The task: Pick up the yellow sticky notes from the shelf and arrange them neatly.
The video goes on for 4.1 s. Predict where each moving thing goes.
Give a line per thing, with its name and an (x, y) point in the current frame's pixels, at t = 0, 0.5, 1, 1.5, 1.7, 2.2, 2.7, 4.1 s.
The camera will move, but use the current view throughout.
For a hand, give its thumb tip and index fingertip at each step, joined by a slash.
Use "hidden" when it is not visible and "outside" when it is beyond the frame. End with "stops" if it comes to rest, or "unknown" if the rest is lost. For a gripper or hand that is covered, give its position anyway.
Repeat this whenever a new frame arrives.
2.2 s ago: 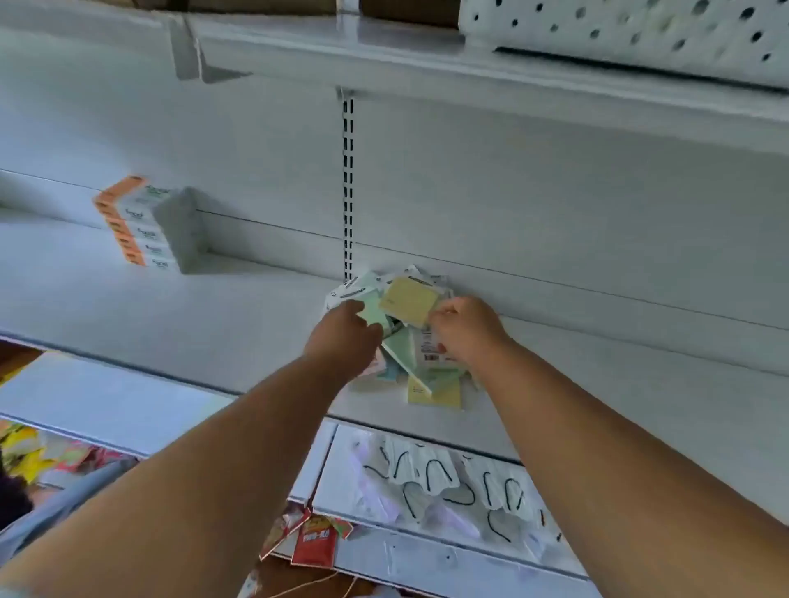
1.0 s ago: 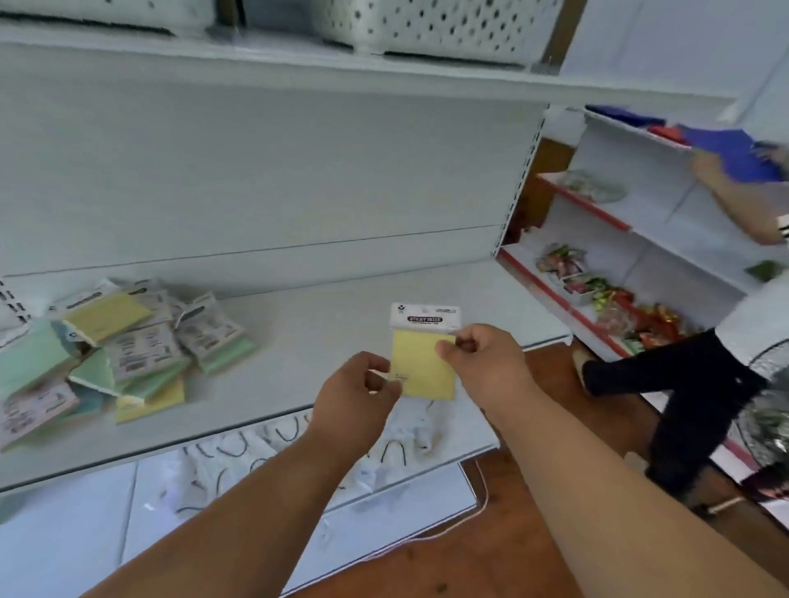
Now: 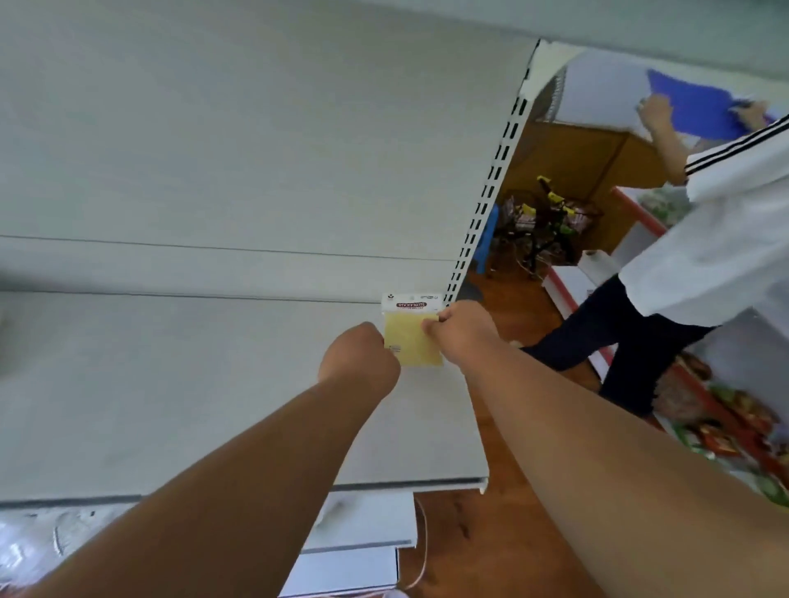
yellow sticky note pack: outside outside outside outside outside outside outside (417, 339)
left hand: (377, 357)/(379, 350) (380, 345)/(364, 337) outside outside outside outside outside (398, 344)/(381, 342)
right hand: (427, 321)/(438, 330) (409, 313)/(421, 318) (6, 371)/(35, 369) outside outside outside (47, 427)/(48, 450) (434, 320)/(449, 318)

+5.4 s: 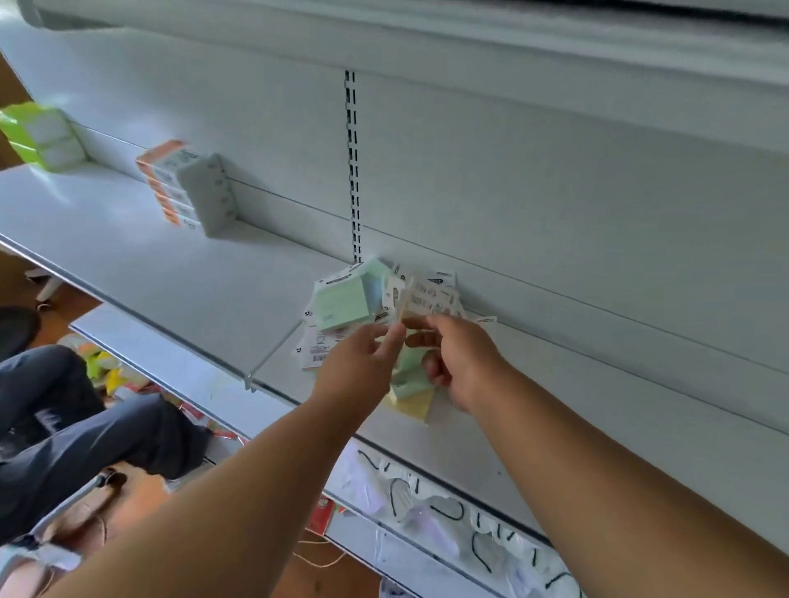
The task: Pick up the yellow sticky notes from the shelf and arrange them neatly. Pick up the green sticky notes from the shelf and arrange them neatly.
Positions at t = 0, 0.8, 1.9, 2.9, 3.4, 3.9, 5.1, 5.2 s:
yellow sticky note pack: (407, 323) (632, 483) outside outside outside stops
green sticky note pack: (411, 366) (411, 366) hidden (397, 341) (519, 389) outside outside outside
left hand: (403, 326)/(399, 339) (605, 482)/(598, 465) outside (380, 360)/(373, 338) (484, 386)/(482, 376) outside/(783, 482) (467, 387)/(461, 358) (464, 382)/(458, 356)
right hand: (425, 324)/(405, 328) (673, 471)/(679, 495) outside (412, 340)/(417, 351) (545, 374)/(551, 381) outside (504, 369)/(510, 378) (497, 367)/(498, 377)

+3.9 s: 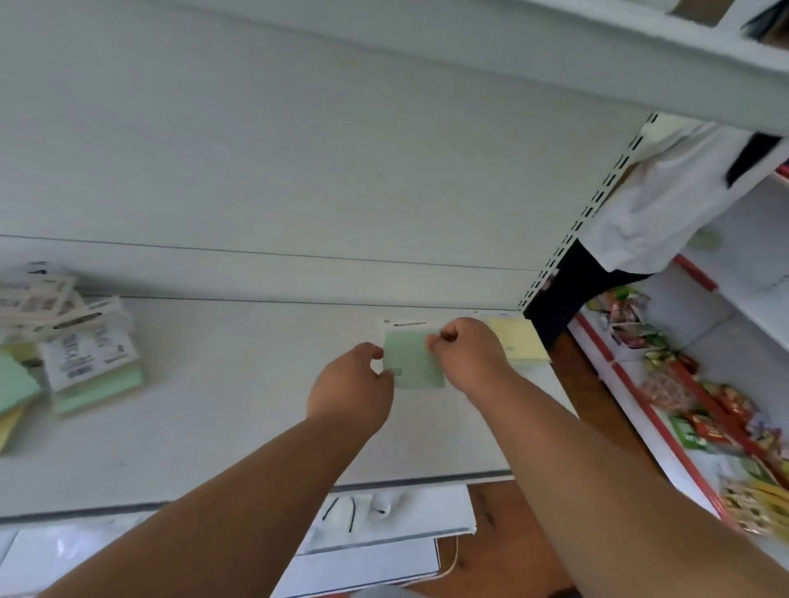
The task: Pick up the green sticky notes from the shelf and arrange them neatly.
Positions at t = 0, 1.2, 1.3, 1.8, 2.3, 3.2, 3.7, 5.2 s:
green sticky note pack: (413, 355) (429, 336) (429, 336) (429, 336) (429, 336) (429, 336) (429, 336) hidden
yellow sticky note pack: (86, 349) (86, 349) (75, 345) (79, 346) (339, 374) (512, 334) (523, 335) (523, 335)
green sticky note pack: (99, 390) (99, 390) (99, 390) (99, 390) (99, 390) (99, 390) (99, 390) (420, 351)
left hand: (384, 363)/(381, 344) (39, 389)/(41, 357) (39, 384)/(47, 355) (17, 365)/(21, 378) (312, 383)/(306, 372) (514, 334)/(496, 341) (339, 373)/(329, 377) (396, 368)/(393, 350)
right hand: (430, 334)/(436, 348) (115, 347)/(131, 355) (113, 349)/(119, 358) (117, 325)/(119, 338) (355, 344)/(361, 357) (531, 308)/(541, 316) (365, 323)/(373, 331) (435, 331)/(441, 337)

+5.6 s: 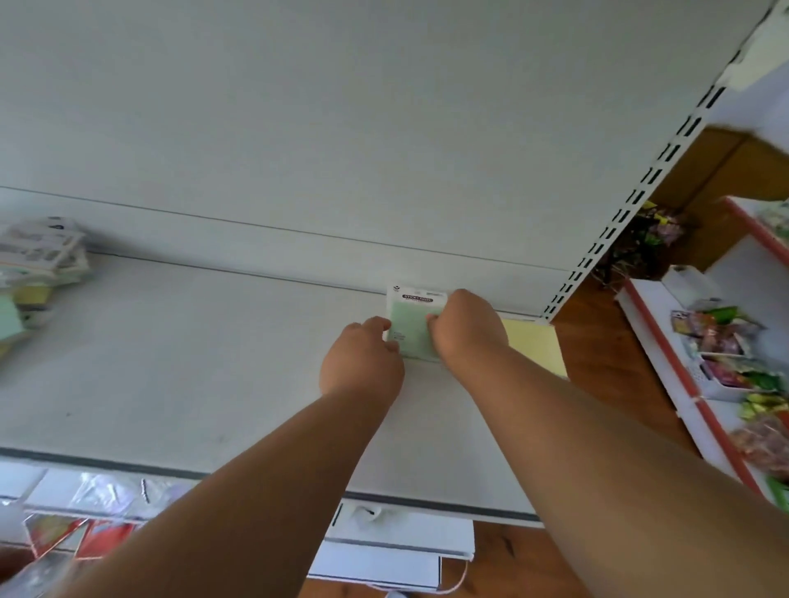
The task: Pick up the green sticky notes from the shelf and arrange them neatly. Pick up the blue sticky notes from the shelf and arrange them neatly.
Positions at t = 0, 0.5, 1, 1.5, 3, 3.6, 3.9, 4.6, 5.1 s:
green sticky note pack: outside outside outside (145, 310) (412, 325) (412, 325) (412, 325) hidden hidden
green sticky note pack: outside outside outside outside outside outside outside (408, 315) (405, 319)
left hand: (388, 335)/(385, 315) (240, 356)/(237, 342) outside (79, 336)/(73, 297) outside/(13, 334) outside outside (371, 333)/(368, 321) (376, 338)/(364, 328)
right hand: (443, 312)/(452, 310) (278, 310)/(289, 315) outside (130, 314)/(150, 324) (8, 296)/(32, 310) outside outside (429, 309)/(441, 324) (416, 306)/(423, 297)

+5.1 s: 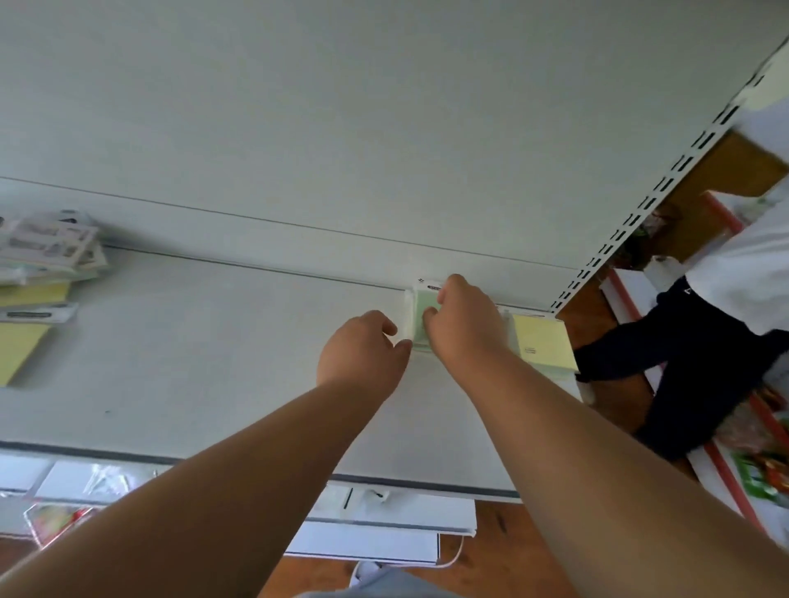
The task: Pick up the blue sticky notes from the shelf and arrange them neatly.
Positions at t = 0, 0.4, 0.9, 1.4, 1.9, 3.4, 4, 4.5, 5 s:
green sticky note pack: (425, 316) (444, 317) (444, 317) (444, 317) (444, 317) hidden hidden hidden hidden
green sticky note pack: outside outside outside outside (131, 316) (445, 314) stops
yellow sticky note pack: (15, 348) (15, 348) (15, 348) (15, 348) (15, 348) (15, 348) (53, 343) (380, 398) (551, 435)
left hand: (403, 335)/(389, 325) (117, 358)/(123, 345) outside outside (56, 333)/(77, 320) (84, 344)/(92, 349) outside (346, 406)/(345, 392) (535, 444)/(516, 431)
right hand: (440, 304)/(445, 295) (153, 312)/(166, 318) outside outside (147, 304)/(158, 307) (162, 311)/(184, 320) (58, 318)/(55, 331) (401, 373)/(409, 382) (571, 411)/(587, 409)

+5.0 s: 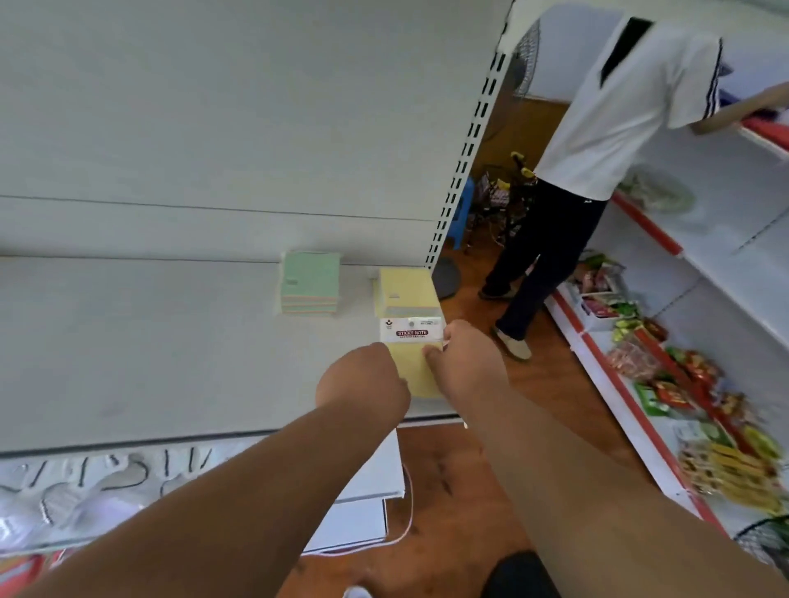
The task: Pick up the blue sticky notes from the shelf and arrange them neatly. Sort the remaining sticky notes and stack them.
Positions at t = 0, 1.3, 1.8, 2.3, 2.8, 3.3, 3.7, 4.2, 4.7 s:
yellow sticky note pack: (414, 365) hidden hidden (389, 355) stops
blue sticky note pack: hidden outside outside (93, 315) (198, 297) (206, 297) (206, 297) (206, 297) hidden
blue sticky note pack: outside outside outside outside outside outside outside outside (26, 307)
left hand: (397, 374)/(382, 367) outside outside (25, 329)/(22, 329) (145, 294)/(142, 295) outside outside outside outside
right hand: (431, 342)/(447, 338) outside outside (76, 287)/(95, 289) (214, 281)/(233, 272) outside outside outside outside/(8, 287)

